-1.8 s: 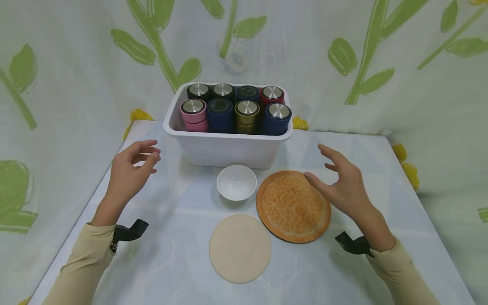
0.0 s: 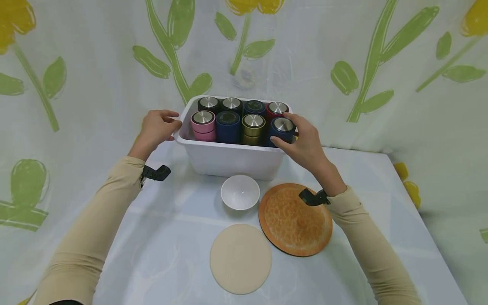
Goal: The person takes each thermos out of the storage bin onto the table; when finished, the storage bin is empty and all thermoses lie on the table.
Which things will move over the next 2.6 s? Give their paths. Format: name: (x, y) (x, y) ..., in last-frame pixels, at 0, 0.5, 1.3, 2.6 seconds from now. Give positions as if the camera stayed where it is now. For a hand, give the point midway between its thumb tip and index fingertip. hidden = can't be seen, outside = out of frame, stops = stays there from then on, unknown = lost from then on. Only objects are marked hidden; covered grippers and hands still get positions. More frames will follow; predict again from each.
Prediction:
blue thermos with silver lid: (281, 133) (280, 134) (280, 129) (290, 99)
right hand: (277, 127) (275, 127) (275, 118) (294, 63)

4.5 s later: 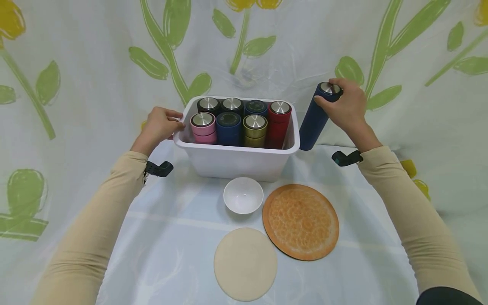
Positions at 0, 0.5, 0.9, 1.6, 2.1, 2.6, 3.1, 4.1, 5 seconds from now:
blue thermos with silver lid: (318, 117) (312, 126) (313, 128) (315, 130) (316, 134) stops
right hand: (323, 87) (315, 100) (314, 102) (315, 103) (317, 95) (306, 90) (285, 101) (273, 110) (274, 110)

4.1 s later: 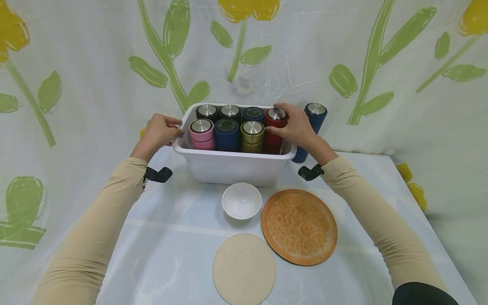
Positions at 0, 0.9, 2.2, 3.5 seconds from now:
red thermos: (274, 131) (275, 131) (280, 116) (297, 91)
right hand: (270, 116) (271, 116) (278, 90) (303, 61)

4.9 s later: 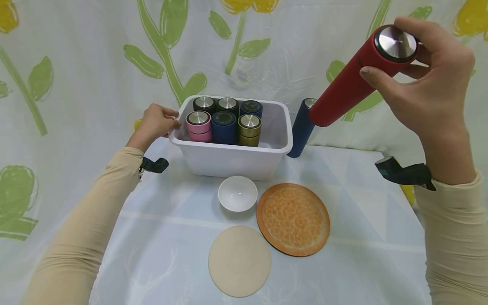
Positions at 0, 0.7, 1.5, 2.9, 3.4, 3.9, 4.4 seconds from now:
red thermos: (358, 80) (382, 88) (365, 102) (333, 128) stops
right hand: (379, 44) (393, 58) (379, 73) (342, 105) (338, 107) (337, 106) (345, 103)

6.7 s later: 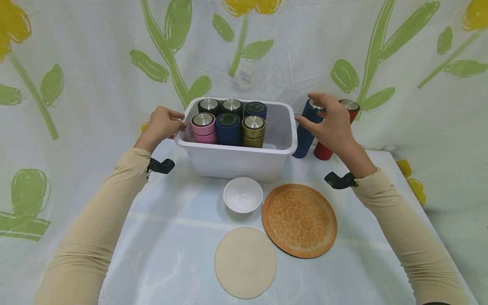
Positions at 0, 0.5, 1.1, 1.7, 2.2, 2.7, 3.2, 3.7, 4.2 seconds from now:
gold thermos: (253, 132) (253, 132) (253, 132) (253, 132) (253, 132) (252, 133) (254, 134) (264, 132) (274, 127)
right hand: (302, 107) (282, 117) (264, 124) (254, 126) (248, 126) (244, 129) (248, 130) (258, 124) (270, 114)

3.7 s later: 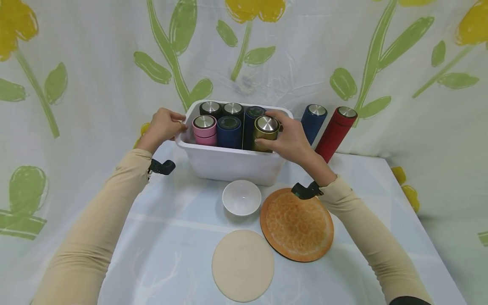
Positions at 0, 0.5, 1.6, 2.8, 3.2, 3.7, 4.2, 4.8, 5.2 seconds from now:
gold thermos: (265, 136) (274, 130) (300, 115) (347, 121) (363, 125) (376, 130) (386, 133) (387, 135) (380, 139)
right hand: (260, 127) (271, 118) (312, 95) (365, 105) (381, 110) (396, 112) (404, 111) (405, 115) (397, 118)

